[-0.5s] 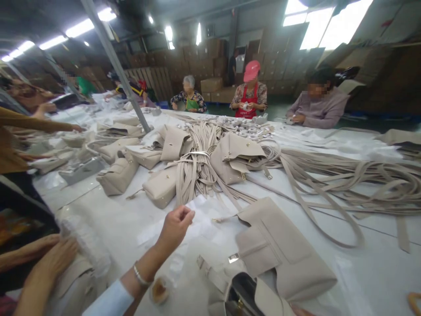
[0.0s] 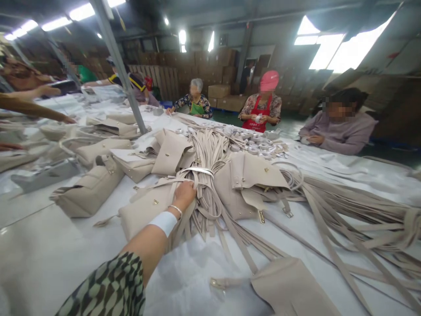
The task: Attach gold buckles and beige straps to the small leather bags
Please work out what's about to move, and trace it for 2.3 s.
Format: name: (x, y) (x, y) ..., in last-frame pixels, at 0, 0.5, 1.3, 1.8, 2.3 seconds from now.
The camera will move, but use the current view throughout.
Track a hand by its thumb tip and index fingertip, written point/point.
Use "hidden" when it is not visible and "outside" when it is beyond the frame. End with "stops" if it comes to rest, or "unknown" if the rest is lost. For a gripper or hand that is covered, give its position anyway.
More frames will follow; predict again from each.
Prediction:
long beige leather strap: (186, 195) outside hidden hidden hidden
left hand: (196, 190)/(194, 191) (207, 276)/(198, 276) unknown

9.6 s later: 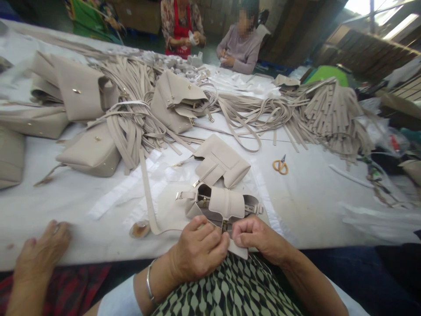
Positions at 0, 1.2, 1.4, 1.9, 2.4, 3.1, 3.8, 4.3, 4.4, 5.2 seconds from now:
long beige leather strap: (163, 232) (168, 234) (168, 231) (165, 229) (166, 224) (164, 227) (164, 227) (135, 235) (122, 237) (116, 247)
left hand: (224, 243)/(229, 239) (221, 238)/(220, 243) (222, 238)/(223, 241) (219, 220)/(217, 225) (214, 216)/(213, 222) (215, 217)/(214, 223) (214, 217)/(212, 223) (181, 192)/(183, 192) (165, 187)/(167, 186) (159, 197)/(164, 192)
right hand: (234, 242)/(239, 246) (232, 232)/(232, 238) (234, 230)/(234, 235) (231, 216)/(235, 225) (226, 211)/(229, 220) (226, 214)/(229, 223) (225, 215)/(228, 222) (187, 178)/(192, 179) (173, 178)/(178, 176) (154, 195)/(163, 197)

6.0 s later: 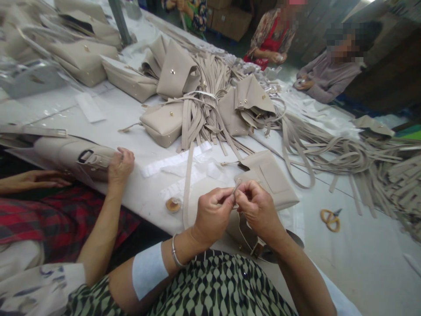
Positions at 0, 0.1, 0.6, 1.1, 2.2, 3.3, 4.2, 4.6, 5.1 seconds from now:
long beige leather strap: (185, 215) (186, 215) (186, 216) (186, 215) (193, 217) (201, 217) (205, 219) (208, 221) (227, 235)
left hand: (235, 195)/(240, 191) (236, 194)/(239, 192) (237, 196)/(238, 193) (238, 197)/(238, 196) (237, 209)/(246, 200) (254, 212)/(250, 212) (256, 211)/(247, 221) (264, 220)/(253, 232) (294, 248)/(280, 250)
right hand: (236, 191)/(238, 195) (235, 191)/(238, 195) (235, 191)/(238, 197) (236, 193)/(239, 198) (246, 203)/(244, 206) (254, 209)/(255, 215) (263, 215)/(263, 227) (267, 229)/(263, 219) (296, 232)/(290, 246)

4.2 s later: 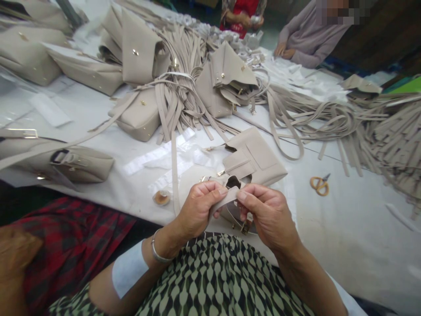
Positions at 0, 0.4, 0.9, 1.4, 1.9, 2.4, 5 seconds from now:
long beige leather strap: (177, 206) (179, 208) (199, 218) (242, 245) (240, 228) (249, 224) hidden
left hand: (229, 189)/(223, 201) (238, 197)/(229, 210) (269, 219)/(258, 223) (267, 216)/(278, 222) (261, 200)/(271, 213) (283, 204)/(279, 211) unknown
right hand: (237, 191)/(240, 204) (241, 205)/(238, 195) (272, 202)/(269, 217) (283, 210)/(279, 220) (296, 210)/(295, 215) (314, 213)/(311, 224) unknown

